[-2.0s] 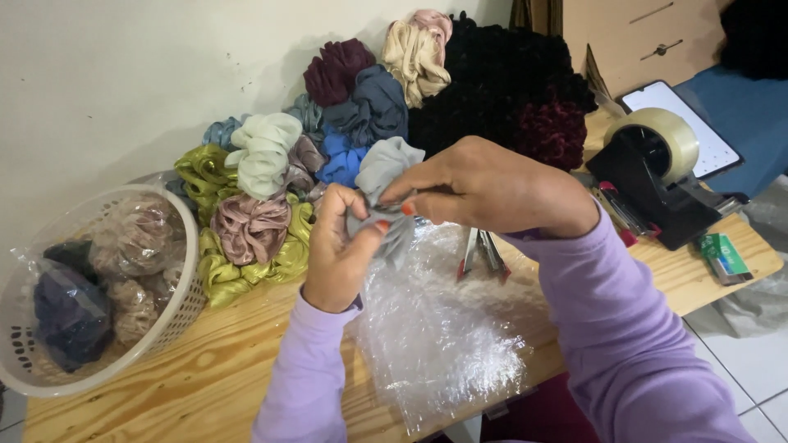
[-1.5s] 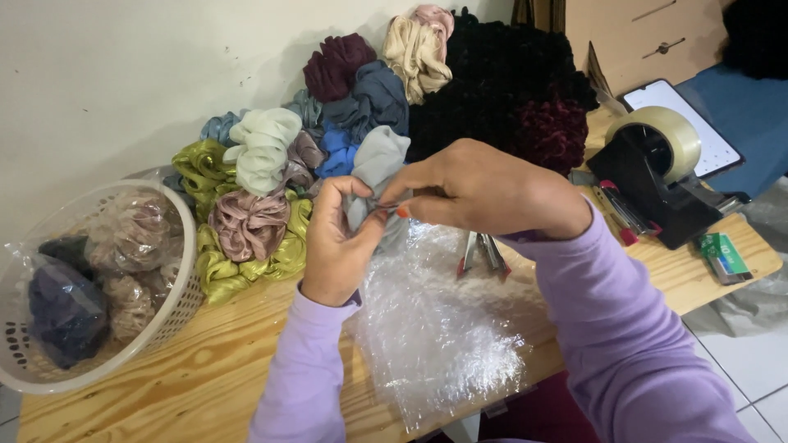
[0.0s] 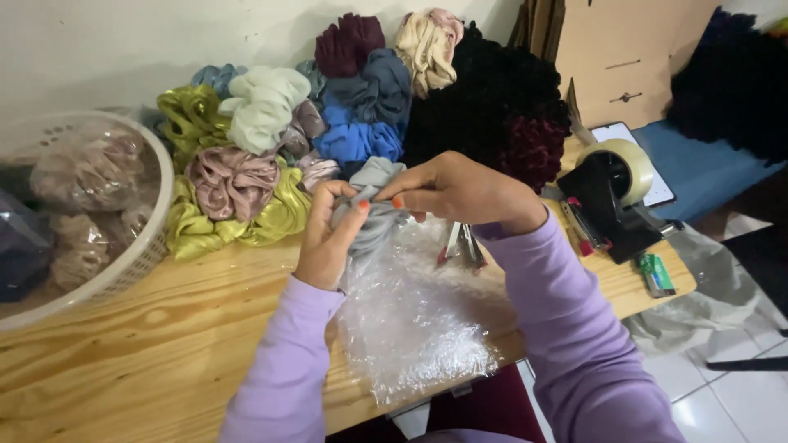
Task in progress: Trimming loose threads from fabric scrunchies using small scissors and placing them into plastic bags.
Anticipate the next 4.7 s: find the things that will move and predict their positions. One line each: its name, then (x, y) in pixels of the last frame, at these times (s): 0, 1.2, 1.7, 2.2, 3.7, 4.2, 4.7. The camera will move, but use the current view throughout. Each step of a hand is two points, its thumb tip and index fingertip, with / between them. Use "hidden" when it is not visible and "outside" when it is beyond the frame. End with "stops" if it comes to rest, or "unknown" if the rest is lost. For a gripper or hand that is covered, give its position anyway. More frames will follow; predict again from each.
light grey fabric scrunchie: (372, 203) (372, 202) (365, 196) (368, 202) (364, 190) stops
small blue-handled thread cutter: (385, 202) (391, 211) (385, 200) (385, 199) (390, 206) (401, 188) (395, 203)
left hand: (361, 208)/(351, 192) (371, 217)/(367, 195) (364, 213)/(356, 190) (368, 219)/(356, 197) (377, 216)/(361, 213) (368, 219)/(372, 197) (374, 226)/(381, 218)
right hand: (397, 197)/(367, 200) (400, 212)/(373, 211) (399, 204)/(373, 201) (402, 201)/(375, 198) (406, 201)/(382, 203) (416, 191)/(388, 185) (405, 201)/(383, 205)

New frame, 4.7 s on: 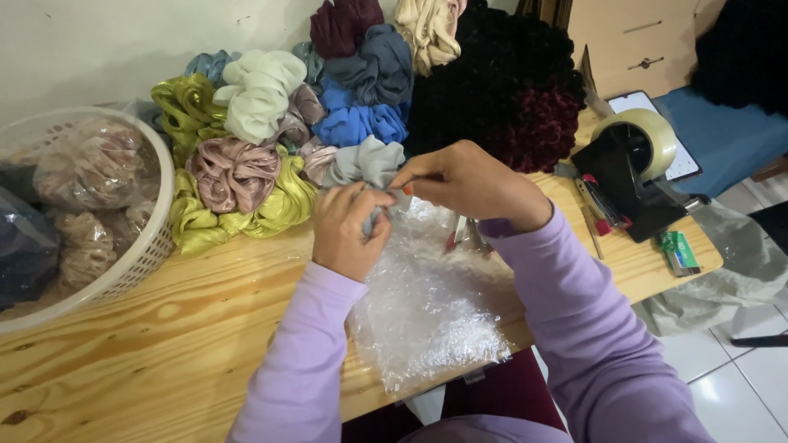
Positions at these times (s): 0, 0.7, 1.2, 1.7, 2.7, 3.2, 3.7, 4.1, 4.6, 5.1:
small blue-handled thread cutter: (399, 188) (393, 189) (397, 187) (401, 172) (408, 163) (390, 181) (399, 185) (402, 181) (400, 176) (399, 175)
left hand: (379, 213)/(386, 205) (382, 207)/(365, 211) (370, 209)/(354, 207) (371, 211)/(375, 175) (366, 211)/(364, 201) (380, 198)/(366, 168) (373, 203)/(386, 194) (366, 202)/(364, 197) (373, 196)/(353, 207) (357, 196)/(355, 181)
right hand: (409, 186)/(386, 191) (406, 189)/(372, 183) (403, 185)/(375, 185) (414, 176)/(386, 170) (417, 170)/(390, 147) (409, 181)/(378, 174) (413, 189)/(390, 185) (419, 182)/(396, 181) (414, 176)/(385, 172) (411, 174)/(383, 174)

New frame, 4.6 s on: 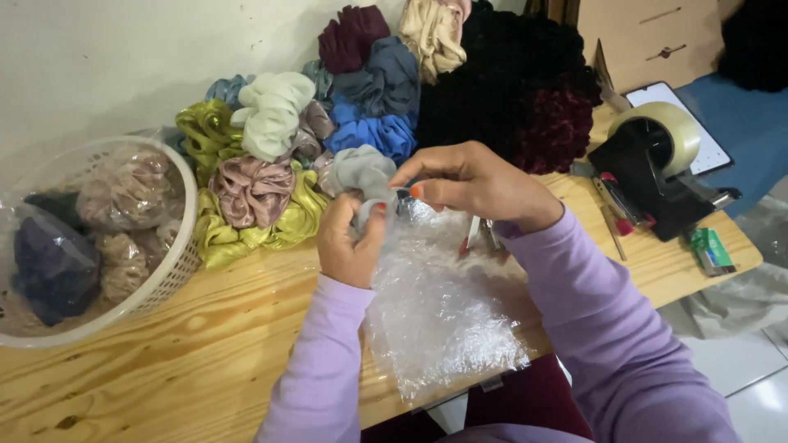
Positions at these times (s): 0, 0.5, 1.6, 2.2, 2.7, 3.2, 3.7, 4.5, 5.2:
light grey fabric scrunchie: (363, 180) (373, 190) (373, 186) (372, 185) (366, 187) (366, 181) (365, 162) (383, 148) (379, 137)
small blue-handled thread cutter: (404, 190) (403, 188) (394, 200) (393, 187) (398, 178) (387, 182) (380, 151) (397, 139) (409, 135)
left hand: (383, 207)/(363, 219) (367, 209)/(365, 194) (375, 210)/(367, 211) (390, 221)/(378, 216) (381, 217)/(360, 176) (376, 220)/(374, 209) (367, 185)/(354, 196) (385, 155)/(364, 178) (374, 178)/(371, 151)
right hand: (417, 189)/(388, 186) (415, 186)/(387, 187) (407, 204)/(375, 199) (403, 187)/(378, 179) (410, 183)/(385, 175) (399, 184)/(370, 179) (398, 148)/(365, 146) (417, 134)/(384, 135) (433, 137)/(391, 130)

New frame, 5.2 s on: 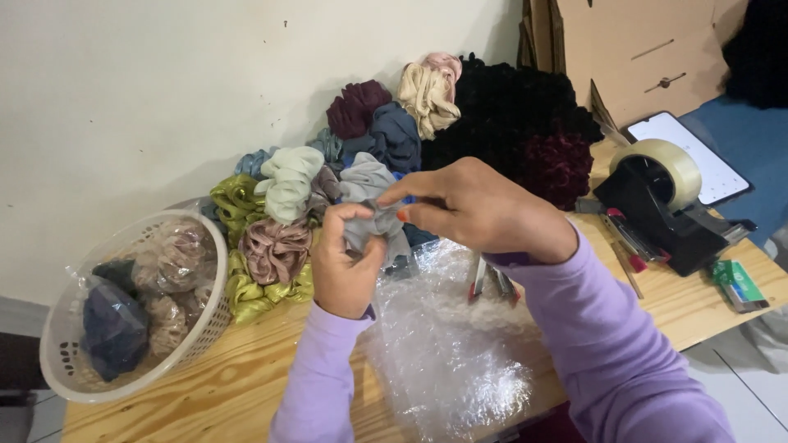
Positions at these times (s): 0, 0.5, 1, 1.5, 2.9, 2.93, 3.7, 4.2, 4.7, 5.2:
left hand: (374, 239)/(369, 217) (378, 237)/(364, 216) (379, 221)/(368, 228) (383, 230)/(368, 205) (369, 221)/(365, 242) (371, 222)/(366, 242) (370, 231)/(358, 204) (386, 238)/(386, 226) (371, 234)/(363, 222) (367, 215)/(353, 227)
right hand: (413, 209)/(378, 204) (409, 197)/(380, 199) (405, 215)/(378, 217) (395, 205)/(372, 211) (406, 202)/(379, 201) (406, 201)/(378, 200) (411, 200)/(384, 197) (398, 206)/(379, 210) (404, 208)/(376, 210) (408, 214)/(377, 215)

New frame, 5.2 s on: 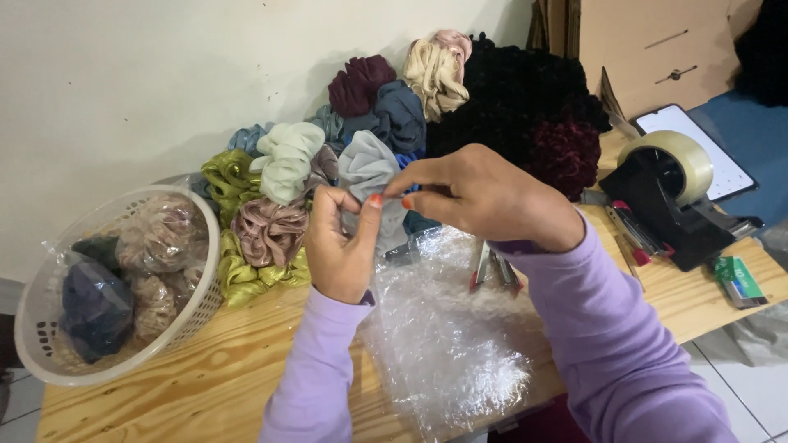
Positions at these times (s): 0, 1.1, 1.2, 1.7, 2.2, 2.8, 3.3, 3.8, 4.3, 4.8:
left hand: (372, 198)/(356, 211) (371, 207)/(363, 188) (375, 210)/(370, 197) (391, 217)/(387, 207) (372, 213)/(364, 209) (391, 202)/(375, 211) (382, 211)/(352, 186) (379, 209)/(360, 188) (382, 213)/(366, 199) (387, 218)/(373, 204)

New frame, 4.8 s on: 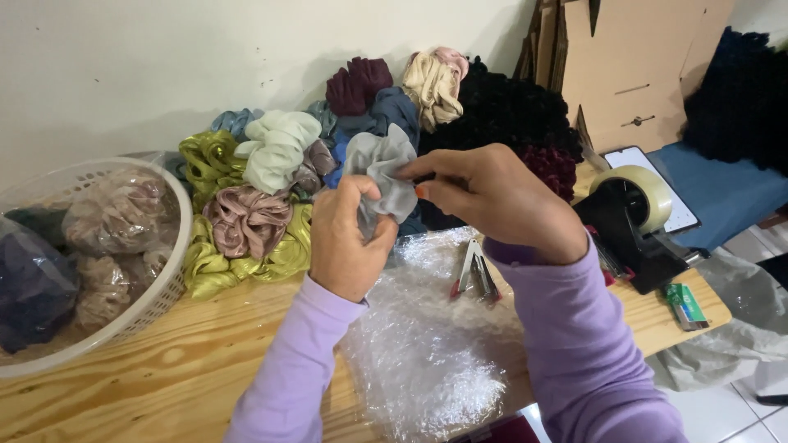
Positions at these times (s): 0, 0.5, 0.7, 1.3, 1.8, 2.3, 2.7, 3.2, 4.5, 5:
light grey fabric scrunchie: (380, 175) (381, 178) (381, 177) (388, 185) (385, 186) (382, 186) (381, 180) (379, 180) (390, 186) (400, 193)
small blue-handled thread cutter: (414, 183) (413, 184) (415, 181) (403, 205) (408, 201) (400, 198) (403, 195) (405, 191) (422, 182) (416, 186)
left hand: (385, 215)/(376, 197) (367, 213)/(356, 192) (372, 206)/(351, 152) (377, 199)/(360, 178) (371, 205)/(355, 177) (380, 207)/(373, 207) (380, 205)/(377, 212) (381, 197)/(362, 198) (376, 206)/(368, 195) (412, 221)/(377, 190)
right hand: (426, 192)/(400, 179) (425, 187)/(396, 179) (432, 184)/(402, 172) (415, 206)/(382, 194) (423, 206)/(394, 193) (417, 200)/(388, 186) (417, 196)/(396, 193) (424, 193)/(396, 187) (432, 187)/(403, 165) (423, 190)/(398, 180)

